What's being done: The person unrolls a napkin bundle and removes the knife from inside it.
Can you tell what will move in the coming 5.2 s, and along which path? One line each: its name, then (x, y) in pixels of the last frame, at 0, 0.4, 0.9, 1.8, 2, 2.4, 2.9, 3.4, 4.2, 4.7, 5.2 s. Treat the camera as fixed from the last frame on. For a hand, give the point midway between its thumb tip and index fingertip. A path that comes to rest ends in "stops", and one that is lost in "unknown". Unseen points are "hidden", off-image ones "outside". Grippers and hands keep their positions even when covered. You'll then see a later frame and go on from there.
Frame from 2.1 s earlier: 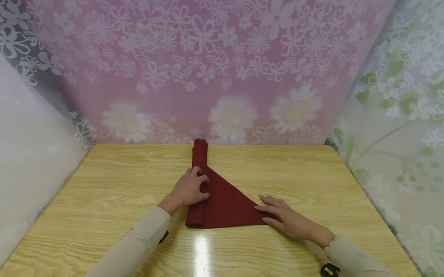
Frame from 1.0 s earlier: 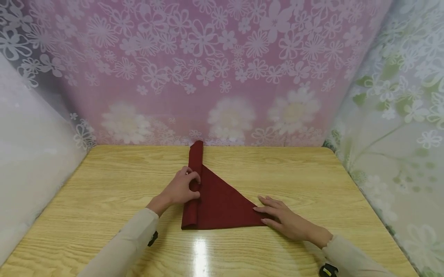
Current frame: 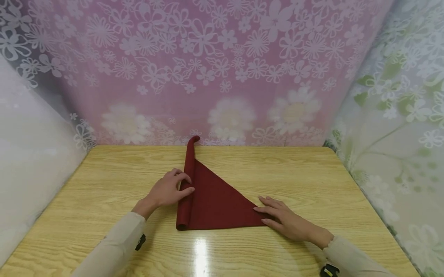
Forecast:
dark red cloth napkin: (211, 199) (205, 197) (205, 197) (205, 197) (206, 197) (205, 197) (205, 197) (204, 197) (202, 196) stops
left hand: (197, 187) (188, 189) (187, 190) (195, 190) (194, 192) (195, 192) (193, 192) (190, 190) (187, 190) (185, 191) (180, 189)

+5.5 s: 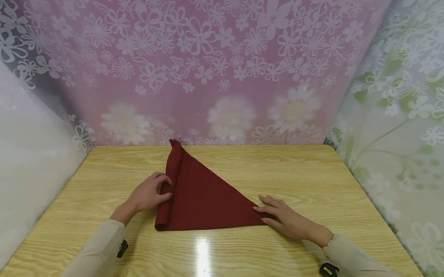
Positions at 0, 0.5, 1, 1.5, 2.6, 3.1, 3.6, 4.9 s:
dark red cloth napkin: (197, 195) (194, 195) (193, 196) (192, 195) (193, 195) (192, 195) (191, 195) (186, 194)
left hand: (177, 190) (169, 190) (166, 191) (165, 190) (176, 193) (175, 193) (170, 193) (155, 191)

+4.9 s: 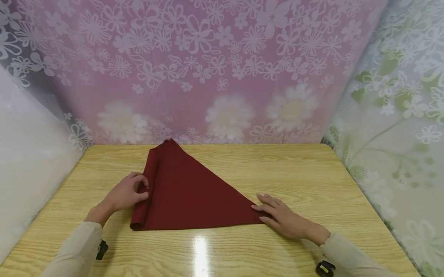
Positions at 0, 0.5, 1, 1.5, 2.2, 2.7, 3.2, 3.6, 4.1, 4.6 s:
dark red cloth napkin: (185, 194) (182, 194) (181, 194) (181, 194) (182, 194) (181, 194) (180, 194) (178, 194) stops
gold table knife: hidden (150, 161) (150, 161) (150, 161) (150, 161) (150, 162) (145, 164) (141, 166) (137, 166) (136, 167)
left hand: (153, 190) (144, 191) (145, 191) (149, 188) (154, 191) (152, 192) (148, 191) (139, 191) (132, 190) (130, 191)

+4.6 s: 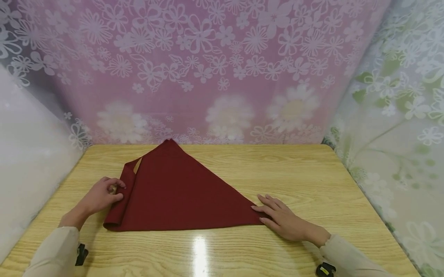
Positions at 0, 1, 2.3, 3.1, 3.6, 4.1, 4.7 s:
gold table knife: (137, 167) (138, 166) (137, 167) (124, 172) stops
left hand: (130, 192) (139, 192) (138, 194) (127, 193) (125, 192) stops

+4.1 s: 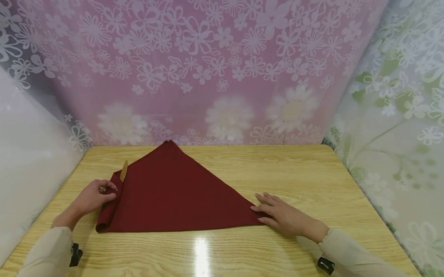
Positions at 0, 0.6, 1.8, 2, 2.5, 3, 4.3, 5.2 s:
gold table knife: (123, 173) (123, 173) (123, 174) (123, 174) (123, 173) (115, 177) stops
left hand: (122, 192) (122, 193) (128, 197) (127, 197) (125, 195) (112, 196) (116, 195) (116, 197)

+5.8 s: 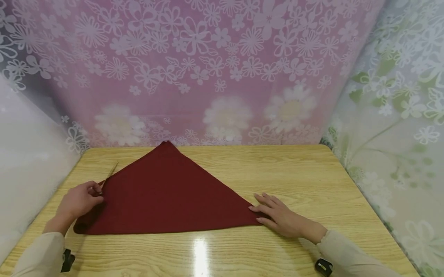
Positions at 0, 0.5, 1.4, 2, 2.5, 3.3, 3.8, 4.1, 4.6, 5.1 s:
dark red cloth napkin: (168, 196) (167, 196) (166, 196) (171, 196) (184, 193) (209, 192) stops
gold table knife: (108, 178) (93, 177) (86, 183) (92, 182) (107, 180) (134, 175) stops
left hand: (109, 196) (97, 195) (92, 202) (99, 200) (115, 198) (141, 194) (144, 193) (145, 192) (147, 196) (144, 197)
right hand: (259, 213) (259, 213) (259, 213) (265, 213) (279, 212) (306, 215) (302, 213) stops

